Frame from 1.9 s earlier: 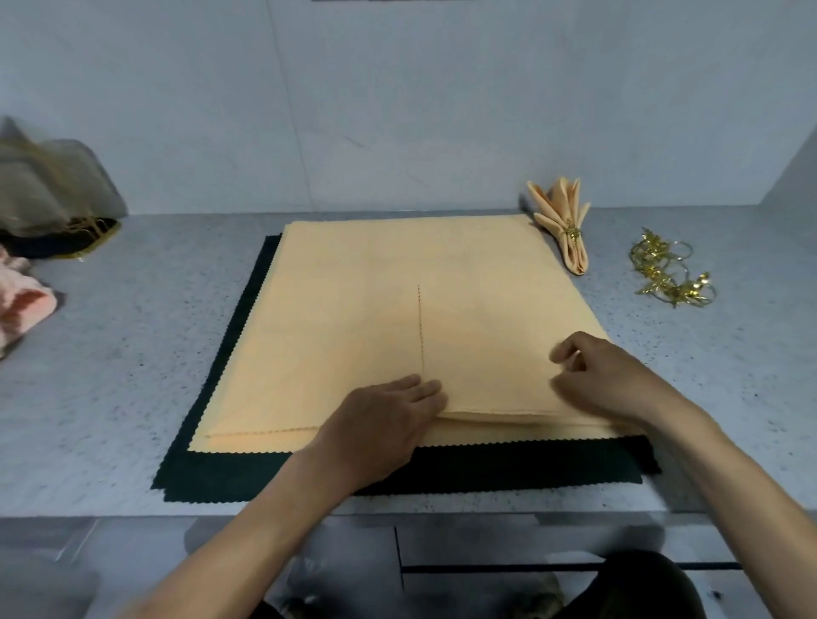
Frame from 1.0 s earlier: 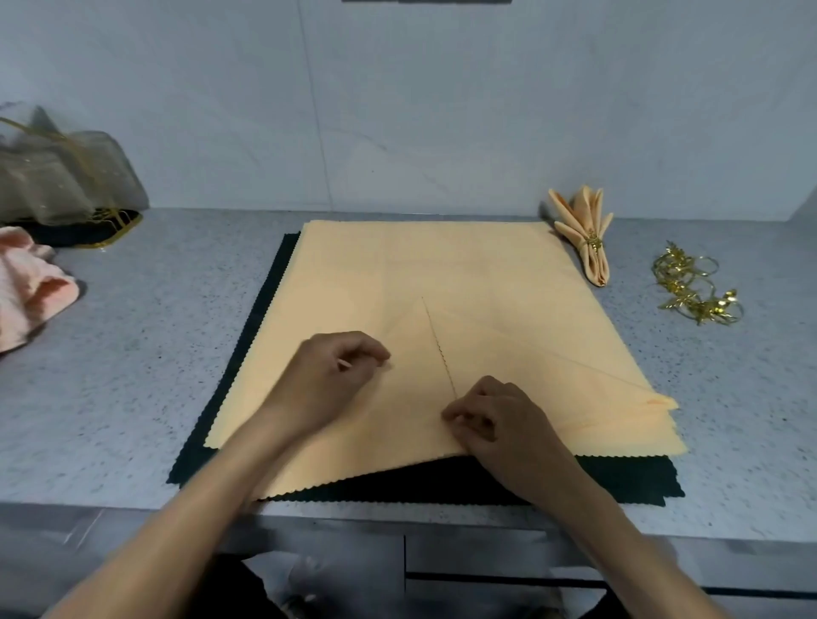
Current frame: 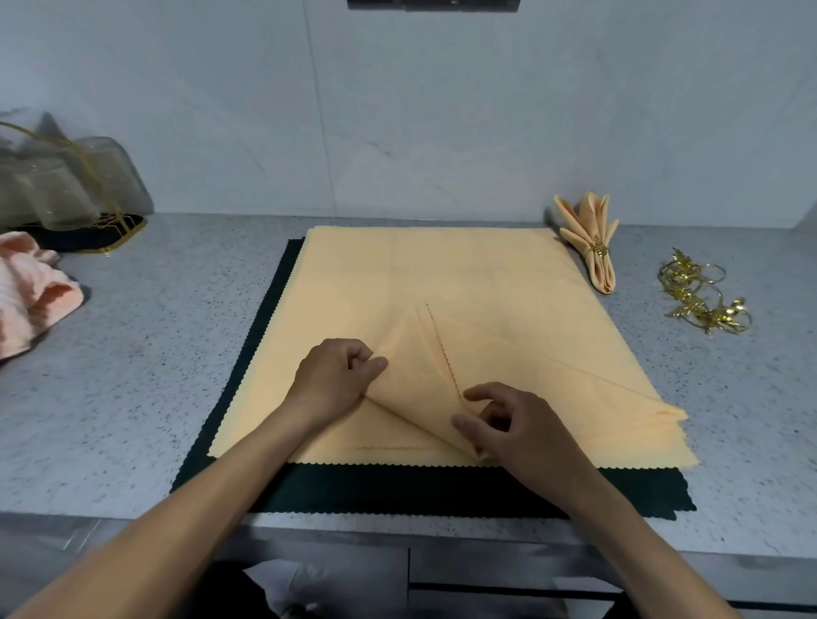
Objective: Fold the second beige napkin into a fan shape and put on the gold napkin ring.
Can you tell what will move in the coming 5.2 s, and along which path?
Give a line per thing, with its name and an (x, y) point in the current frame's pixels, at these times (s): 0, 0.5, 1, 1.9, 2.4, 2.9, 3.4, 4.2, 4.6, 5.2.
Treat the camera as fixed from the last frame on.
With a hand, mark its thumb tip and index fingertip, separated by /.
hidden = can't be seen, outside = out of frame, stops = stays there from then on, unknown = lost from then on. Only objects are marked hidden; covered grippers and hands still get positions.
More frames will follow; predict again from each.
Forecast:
beige cloth napkin: (453, 380) (456, 380) (455, 382) (468, 379) (467, 383) (468, 382) (454, 402) (428, 373) stops
left hand: (382, 357)/(356, 380) (387, 349)/(362, 377) (391, 348)/(381, 359) (443, 354)/(444, 343) (480, 457)/(487, 439) (478, 443)/(468, 447) (406, 458)/(414, 448) (412, 426)/(407, 409) (403, 437)/(404, 440) (400, 404)/(402, 411)
right hand: (454, 416)/(458, 404) (447, 420)/(463, 418) (458, 419)/(458, 416) (455, 421)/(453, 432) (532, 390)/(524, 372) (537, 377)/(524, 370) (548, 467)/(551, 436) (461, 323)/(464, 330) (460, 320)/(446, 314) (476, 313)/(472, 295)

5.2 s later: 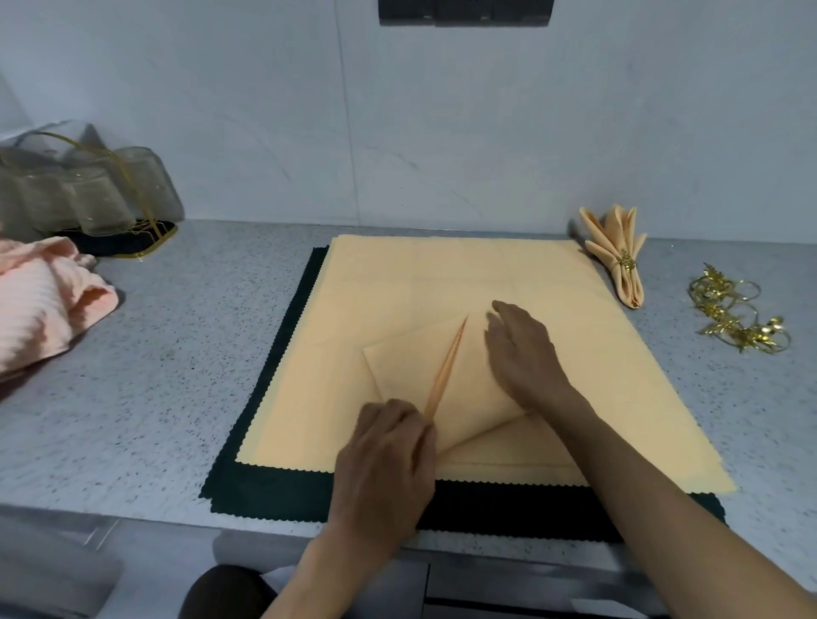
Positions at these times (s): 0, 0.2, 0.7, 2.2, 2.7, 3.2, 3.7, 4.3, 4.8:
beige cloth napkin: (447, 383) (448, 387) (493, 413) (501, 417) (507, 419) (498, 417) (498, 403) stops
left hand: (427, 417)/(428, 423) (382, 350)/(382, 332) (439, 453)/(448, 431) (476, 388)/(467, 348) (476, 389)/(472, 350) (466, 487)/(480, 425) (471, 416)/(441, 438) (464, 402)/(459, 412) (470, 411)/(470, 420)
right hand: (501, 326)/(497, 307) (536, 390)/(526, 381) (532, 393)/(538, 370) (520, 381)/(536, 401) (544, 428)/(543, 374) (559, 442)/(546, 386) (545, 428)/(548, 446) (534, 433)/(534, 423) (552, 455)/(562, 457)

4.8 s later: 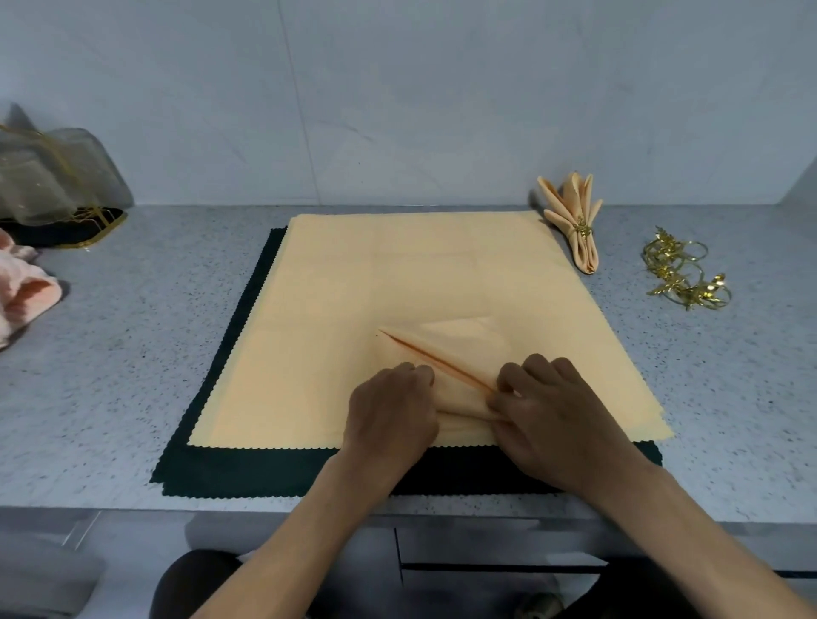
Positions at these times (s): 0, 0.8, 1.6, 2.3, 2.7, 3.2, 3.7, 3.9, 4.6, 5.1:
beige cloth napkin: (454, 370) (477, 397) (487, 396) (484, 395) (490, 400) (486, 399) (482, 400) (481, 400) (454, 400) (454, 397)
left hand: (423, 380)/(424, 389) (473, 405)/(458, 364) (488, 407)/(478, 393) (488, 406)/(501, 398) (475, 394)/(496, 401) (478, 393)/(485, 393) (464, 395)/(465, 393) (454, 394)/(459, 393) (427, 431)/(450, 396) (433, 447)/(447, 406)
right hand: (502, 416)/(513, 418) (500, 440)/(471, 428) (504, 381)/(501, 370) (507, 366)/(513, 373) (411, 484)/(454, 485) (551, 436)/(539, 421) (524, 396)/(530, 402) (525, 394)/(528, 403) (458, 395)/(463, 398) (460, 395)/(463, 397)

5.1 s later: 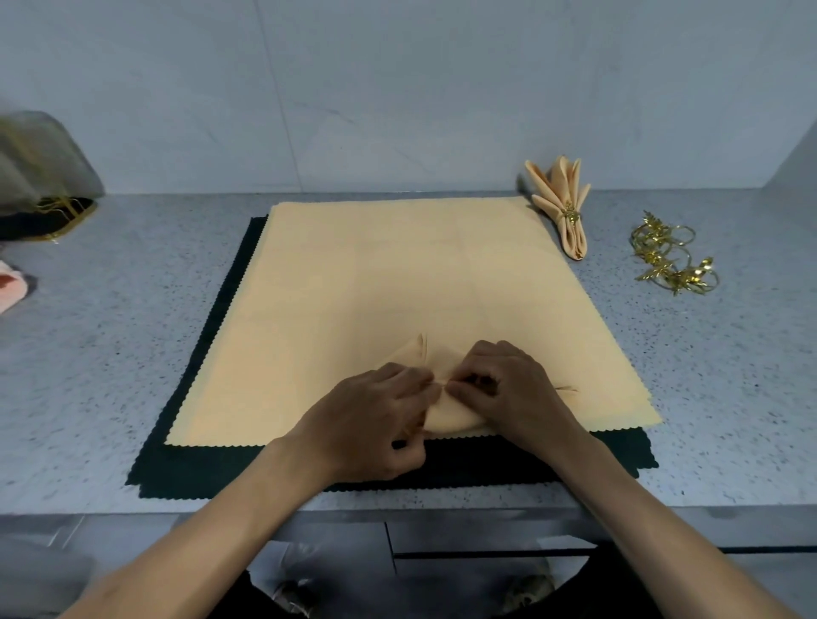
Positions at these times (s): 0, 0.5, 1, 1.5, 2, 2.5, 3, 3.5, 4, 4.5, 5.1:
beige cloth napkin: (443, 388) (446, 384) (444, 386) (448, 365) (437, 385) (450, 391) (443, 387) (465, 393) (455, 393) (452, 368) (446, 365)
left hand: (421, 440)/(436, 397) (429, 419)/(435, 399) (402, 399)/(430, 389) (429, 358)/(425, 362) (422, 380)/(421, 376) (459, 378)/(461, 331) (450, 398)/(453, 343) (450, 401)/(446, 347) (461, 425)/(450, 346) (424, 362)/(407, 379) (410, 343)/(409, 325)
right hand: (449, 386)/(452, 388) (450, 384)/(454, 387) (450, 385)/(454, 387) (501, 369)/(491, 360) (460, 378)/(464, 329) (464, 385)/(451, 333) (437, 360)/(447, 317) (496, 370)/(497, 331) (490, 412)/(471, 393) (503, 369)/(491, 356) (493, 379)/(484, 337)

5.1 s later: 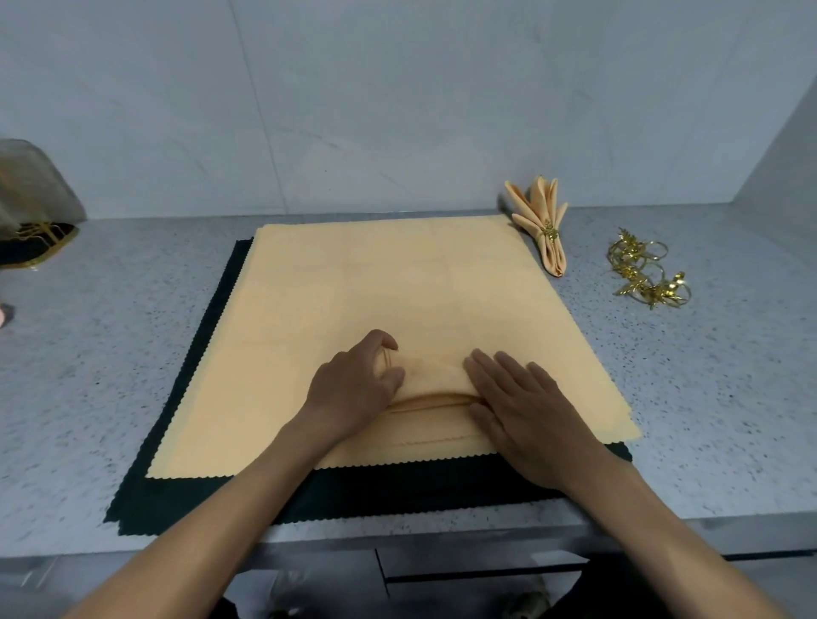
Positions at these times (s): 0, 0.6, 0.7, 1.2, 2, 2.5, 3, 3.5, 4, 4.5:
beige cloth napkin: (431, 385) (452, 387) (458, 386) (461, 374) (484, 334) (476, 363) (458, 372) (457, 373) (440, 357) (402, 363)
gold leaf napkin ring: hidden hidden hidden hidden hidden hidden hidden (632, 295) (567, 311) (502, 351)
bunch of gold napkin rings: (646, 271) (646, 271) (646, 271) (646, 271) (640, 277) (638, 319) (648, 336) (658, 335) (666, 340) (666, 340)
left hand: (396, 365)/(394, 346) (429, 384)/(442, 365) (438, 387)/(440, 376) (430, 376)/(436, 367) (469, 327)/(485, 317) (451, 354)/(472, 340) (432, 363)/(454, 350) (431, 364)/(453, 349) (414, 351)/(432, 338) (375, 360)/(396, 344)
right hand: (477, 399)/(468, 357) (473, 405)/(464, 357) (471, 400)/(465, 356) (498, 390)/(482, 387) (594, 269)/(605, 235) (606, 334)/(617, 309) (608, 300)/(622, 325) (642, 267)/(640, 303) (567, 302)/(565, 306) (506, 345)/(523, 351)

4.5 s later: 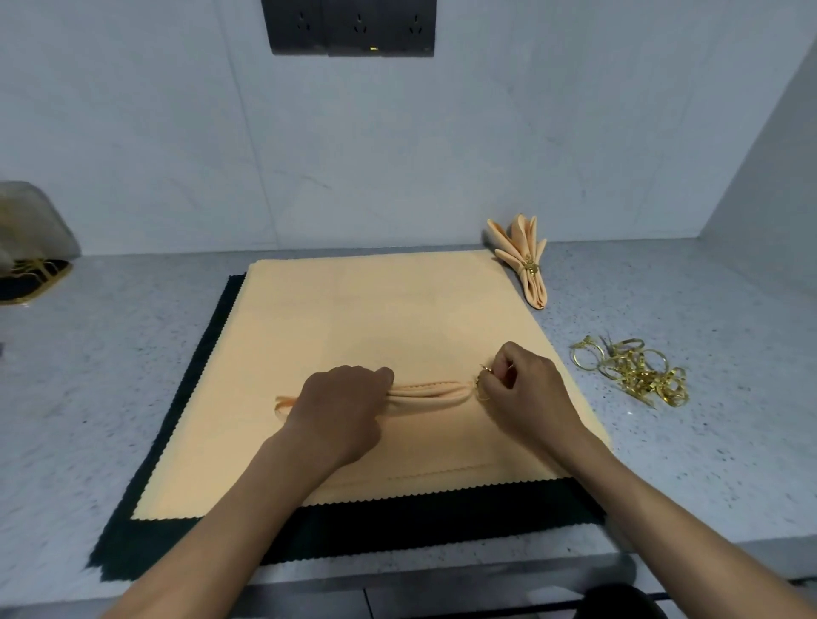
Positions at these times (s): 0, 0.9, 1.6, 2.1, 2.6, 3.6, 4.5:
beige cloth napkin: (389, 397) (419, 410) (406, 416) (410, 410) (415, 405) (420, 418) (421, 423)
gold leaf napkin ring: (486, 383) (451, 407) (443, 416) (438, 422) (427, 429) (424, 445) (427, 453)
left hand: (363, 394)/(384, 378) (390, 405)/(409, 399) (455, 437)/(431, 410) (429, 417)/(425, 406) (387, 414)/(384, 381) (361, 422)/(364, 424) (376, 450)/(383, 408)
right hand: (489, 377)/(506, 383) (446, 433)/(436, 398) (448, 424)/(446, 418) (445, 426)/(450, 432) (429, 464)/(448, 486) (477, 432)/(471, 421) (482, 433)/(468, 406)

